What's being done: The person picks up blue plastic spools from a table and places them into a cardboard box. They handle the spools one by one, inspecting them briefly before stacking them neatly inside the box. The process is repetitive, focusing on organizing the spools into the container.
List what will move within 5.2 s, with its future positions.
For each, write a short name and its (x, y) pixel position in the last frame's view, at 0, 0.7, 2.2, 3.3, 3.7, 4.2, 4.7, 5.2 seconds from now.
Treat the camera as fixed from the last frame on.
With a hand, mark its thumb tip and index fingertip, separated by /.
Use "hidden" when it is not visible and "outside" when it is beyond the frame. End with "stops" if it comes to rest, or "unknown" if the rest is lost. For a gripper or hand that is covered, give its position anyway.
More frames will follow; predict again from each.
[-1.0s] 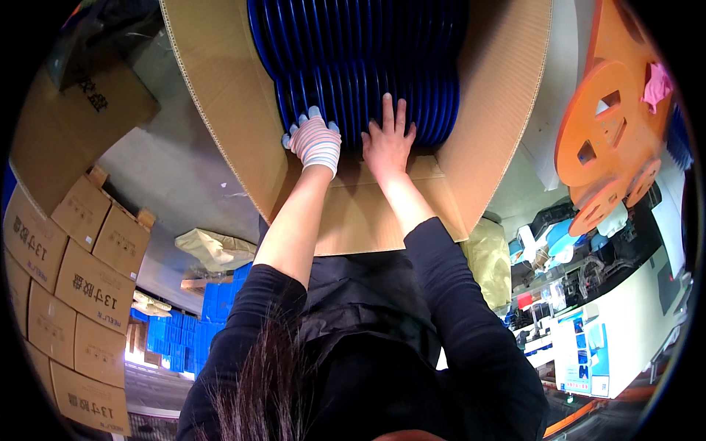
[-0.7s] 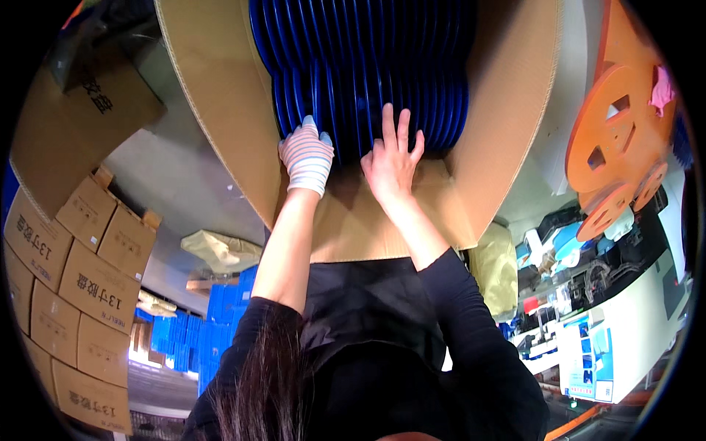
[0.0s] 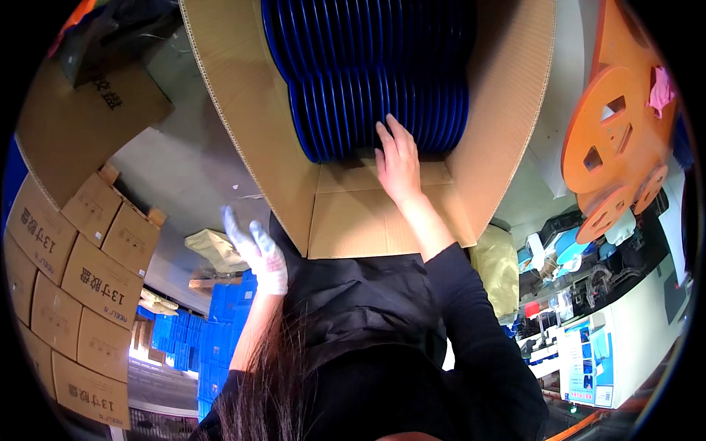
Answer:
left hand: (270, 221)/(244, 204) (300, 213)/(293, 193) (299, 210)/(290, 193) (297, 211)/(291, 204) (299, 208)/(293, 201) (295, 205)/(290, 201) (300, 208)/(293, 198) (299, 206)/(294, 193)
right hand: (381, 151)/(382, 122) (338, 142)/(356, 111) (322, 165)/(340, 137) (348, 156)/(355, 120) (419, 90)/(447, 65) (422, 38)/(422, 26) (371, 48)/(374, 20) (382, 36)/(386, 10)

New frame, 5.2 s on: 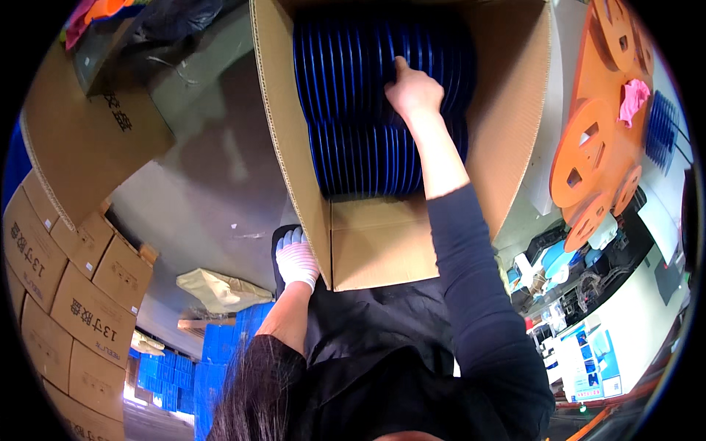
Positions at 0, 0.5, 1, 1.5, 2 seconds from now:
right hand: (395, 83)/(398, 58) (332, 110)/(327, 85) (314, 77)/(311, 70) (341, 157)/(333, 126) (438, 64)/(437, 44)

